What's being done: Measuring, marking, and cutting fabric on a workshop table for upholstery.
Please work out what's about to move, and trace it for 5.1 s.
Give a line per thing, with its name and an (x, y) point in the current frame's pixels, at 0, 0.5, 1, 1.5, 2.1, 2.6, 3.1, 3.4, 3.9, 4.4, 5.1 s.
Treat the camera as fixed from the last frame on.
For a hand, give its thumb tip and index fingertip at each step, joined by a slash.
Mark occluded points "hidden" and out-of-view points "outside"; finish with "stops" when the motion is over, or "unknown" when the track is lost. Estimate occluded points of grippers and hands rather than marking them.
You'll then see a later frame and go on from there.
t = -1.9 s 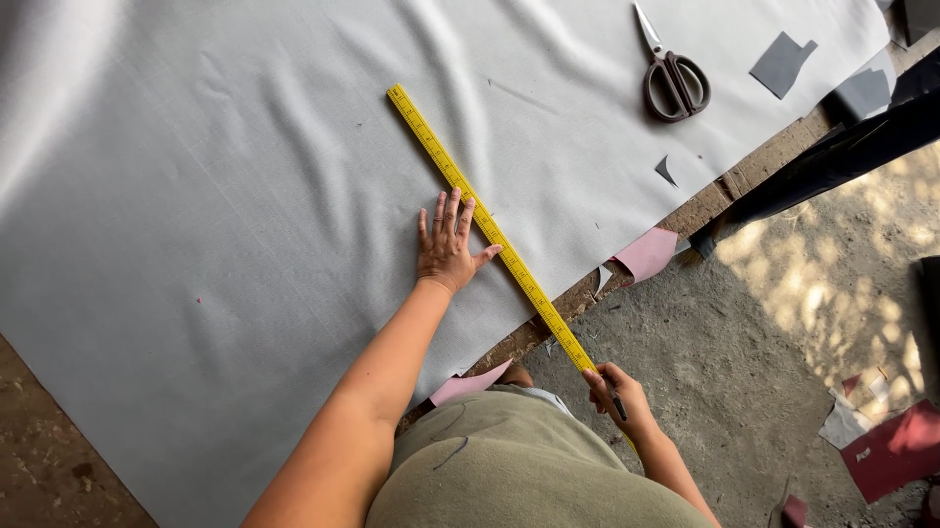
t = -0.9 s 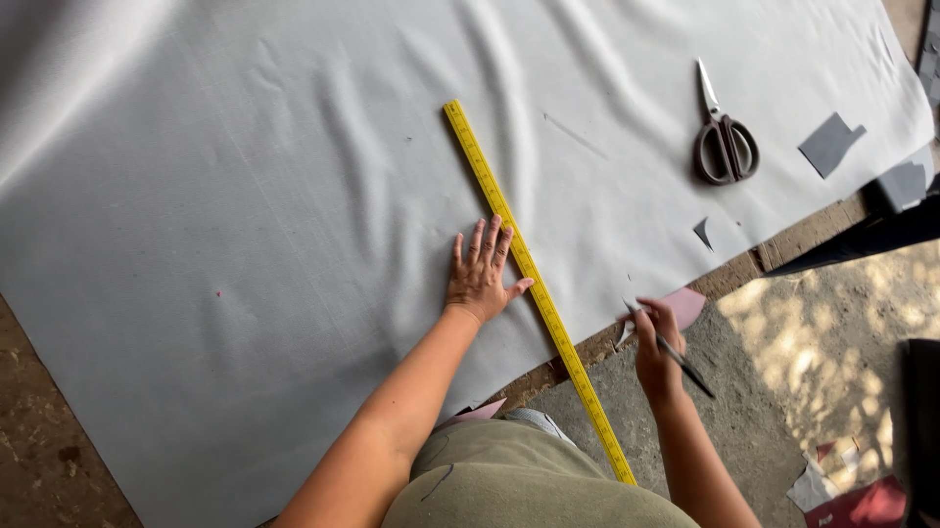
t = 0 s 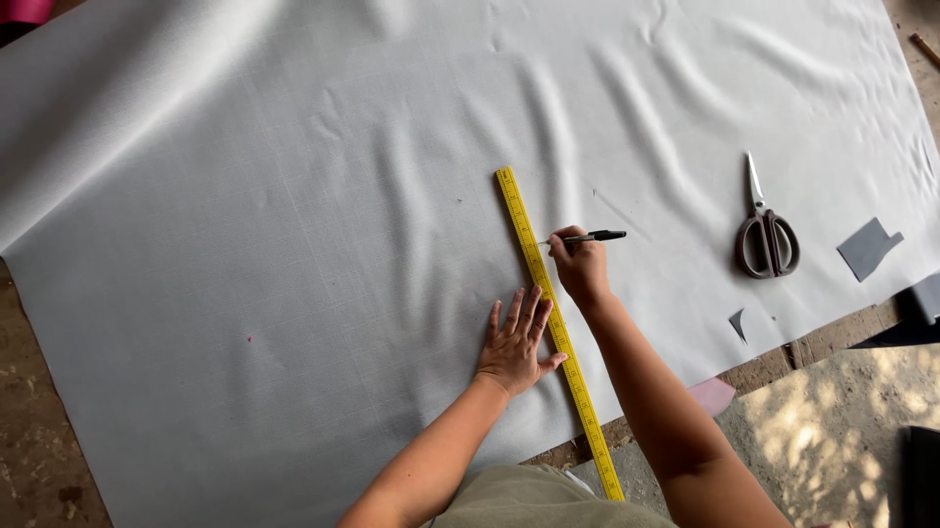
long yellow ruler: (566, 349) (568, 359) (570, 369) (653, 403) (639, 346) (627, 315) (641, 365) (507, 386) outside outside outside
black ballpoint pen: (583, 238) (537, 150) (609, 335) (677, 525) (749, 362) (611, 179) (739, 512) outside outside (438, 522) (300, 490)
right hand: (548, 237)/(547, 238) (513, 153)/(511, 154) (618, 296)/(612, 289) (666, 500)/(682, 494) (726, 330)/(726, 321) (598, 169)/(585, 172) (721, 473)/(702, 475) (636, 517)/outside outside (398, 527)/(385, 488) (272, 499)/(253, 505)

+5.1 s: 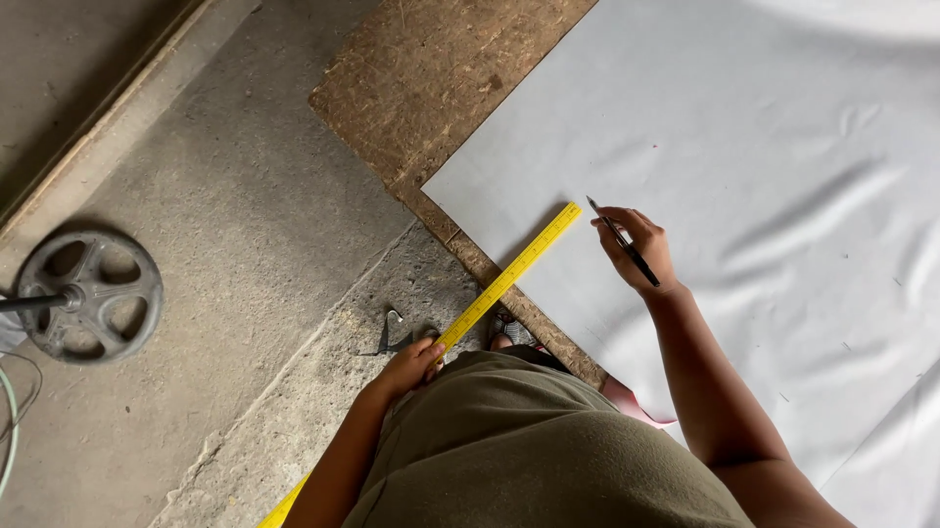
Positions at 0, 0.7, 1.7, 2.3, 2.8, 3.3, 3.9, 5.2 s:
long yellow ruler: (426, 359) (432, 354) (486, 283) (491, 277) (491, 280) (491, 277) (490, 278) (602, 341)
black ballpoint pen: (623, 242) (617, 201) (633, 157) (630, 163) (658, 154) (673, 133) (726, 71) (648, 514)
left hand: (445, 344)/(441, 363) (450, 343)/(447, 360) (483, 287)/(479, 300) (488, 280)/(483, 294) (490, 283)/(483, 295) (489, 280)/(482, 295) (489, 281)/(482, 296) (579, 283)/(599, 290)
right hand: (601, 225)/(596, 214) (598, 200)/(589, 201) (596, 166)/(623, 138) (592, 169)/(617, 144) (632, 144)/(637, 130) (652, 134)/(642, 141) (703, 72)/(695, 79) (626, 467)/(692, 454)

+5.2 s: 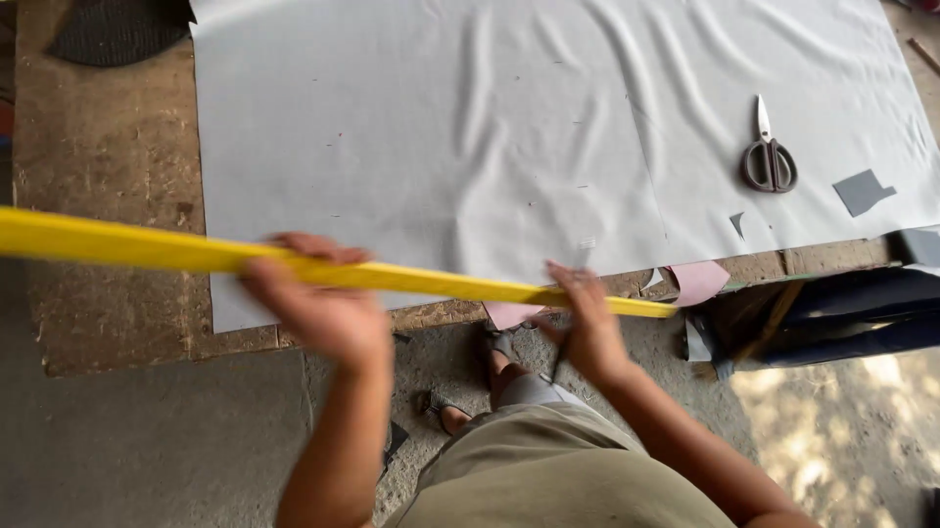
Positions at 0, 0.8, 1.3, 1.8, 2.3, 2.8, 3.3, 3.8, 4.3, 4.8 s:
long yellow ruler: (382, 277) (526, 205) (505, 204) (493, 197) (494, 200) (506, 171) (475, 147) (469, 139) (476, 139) (479, 115)
black ballpoint pen: (566, 340) (650, 186) (700, 178) (364, 165) (551, 171) (681, 149) (658, 118) (380, 99) (509, 104) (658, 96)
left hand: (260, 264)/(297, 252) (370, 225)/(315, 228) (370, 223)/(315, 214) (379, 223)/(318, 216) (378, 223)/(322, 217) (365, 181)/(307, 184) (357, 163)/(301, 156) (363, 160)/(302, 157) (359, 162)/(304, 148) (344, 125)/(284, 126)
right hand: (529, 330)/(542, 276) (624, 202)/(624, 181) (673, 192)/(678, 173) (352, 172)/(347, 173) (543, 182)/(537, 188) (661, 162)/(663, 151) (639, 134)/(643, 122) (369, 97)/(363, 104) (502, 114)/(500, 122) (637, 104)/(643, 89)

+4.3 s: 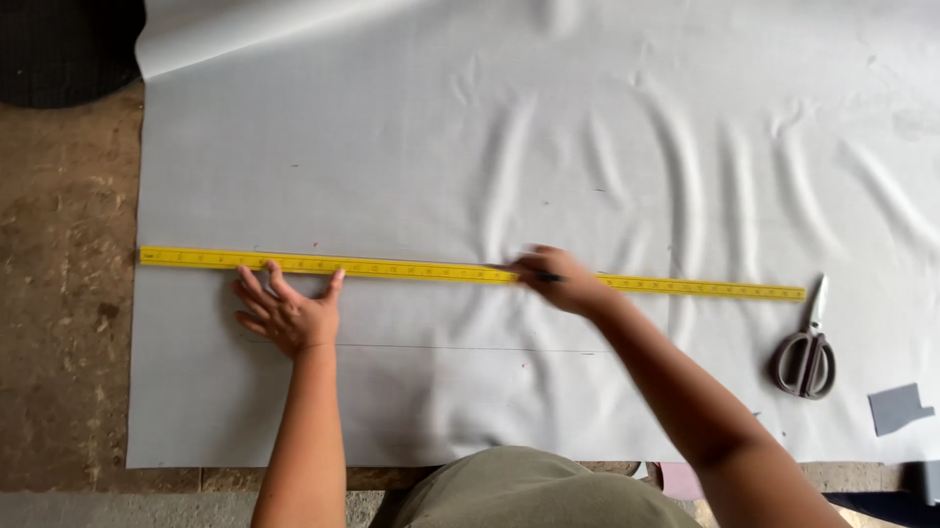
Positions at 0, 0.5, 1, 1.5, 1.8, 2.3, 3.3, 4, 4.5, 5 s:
long yellow ruler: (482, 274) (491, 245) (472, 174) (470, 176) (501, 178) (499, 173) outside outside stops
black ballpoint pen: (526, 271) (703, 265) (694, 218) (360, 140) (401, 163) (635, 199) (936, 380) (825, 256) stops
dark-handled scissors: (811, 340) (811, 340) (811, 340) (811, 340) (811, 340) (811, 340) (811, 340) (811, 352) outside (697, 512)
left hand: (340, 275)/(272, 263) (328, 231)/(255, 222) (325, 184)/(254, 173) (330, 179)/(257, 169) (334, 182)/(267, 167) (327, 173)/(260, 162) (621, 457)/(636, 423) (631, 418)/(645, 410) (640, 433)/(636, 432) (648, 443)/(643, 444)
right hand: (516, 274)/(512, 276) (678, 259)/(690, 241) (669, 211)/(683, 197) (325, 122)/(325, 133) (386, 151)/(387, 163) (626, 201)/(629, 181) (923, 379)/outside (768, 360)/(809, 338) outside (664, 479)/(651, 485)

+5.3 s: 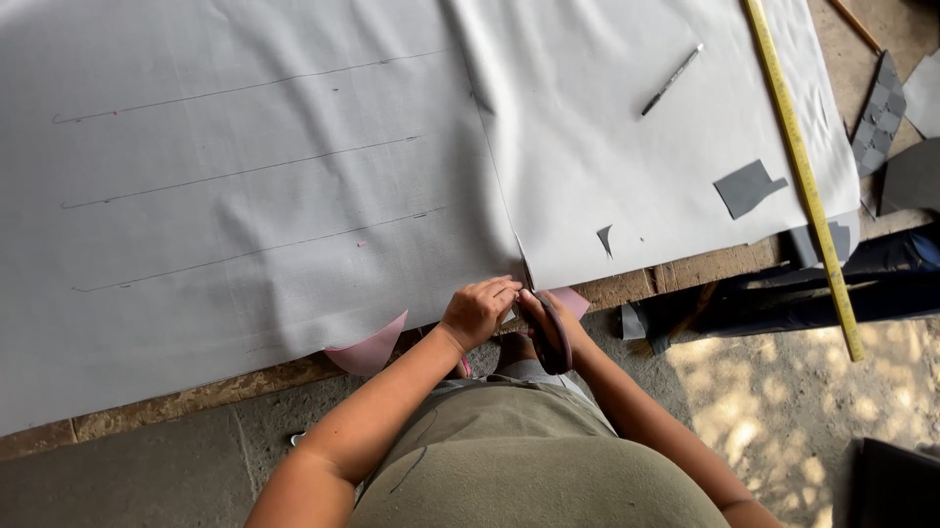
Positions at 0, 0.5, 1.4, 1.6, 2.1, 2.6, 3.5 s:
dark-handled scissors: (536, 305) (523, 253) (476, 143) (473, 126) (478, 72) (553, 178) (507, 202)
large light grey fabric sheet: (382, 117) (382, 112) (388, 85) (384, 82) (390, 67) (414, 75) (415, 81)
left hand: (517, 295)/(511, 301) (510, 294)/(504, 299) (497, 303)/(493, 306) (496, 307)/(493, 311) (490, 316)/(486, 316) (518, 221)/(491, 235) (509, 259)/(507, 261)
right hand: (524, 287)/(526, 304) (503, 233)/(512, 251) (451, 127)/(475, 145) (447, 103)/(470, 125) (455, 51)/(470, 85) (538, 195)/(550, 198) (493, 224)/(509, 219)

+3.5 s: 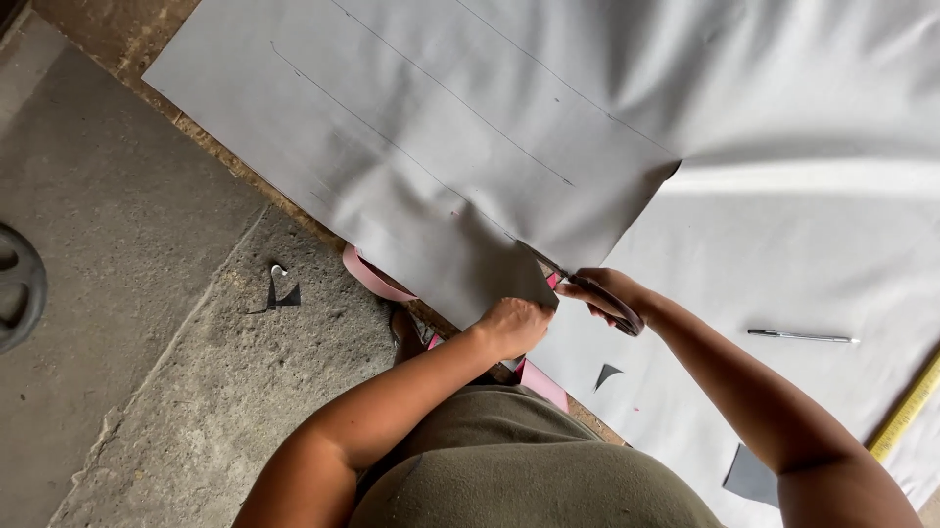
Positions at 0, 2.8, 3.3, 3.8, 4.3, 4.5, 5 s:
dark-handled scissors: (583, 285) (228, 115) (269, 240) (431, 324) (518, 361) (521, 369) (508, 369)
large light grey fabric sheet: (617, 139) (641, 114) stops
grey fabric strip with black backing: hidden hidden (163, 215) (310, 327) (389, 406) (386, 419) (363, 432)
right hand: (557, 288)/(571, 297) (206, 123)/(219, 110) (225, 251)/(225, 231) (357, 346)/(398, 301) (424, 389)/(471, 354) (428, 389)/(478, 352) (409, 387)/(460, 349)

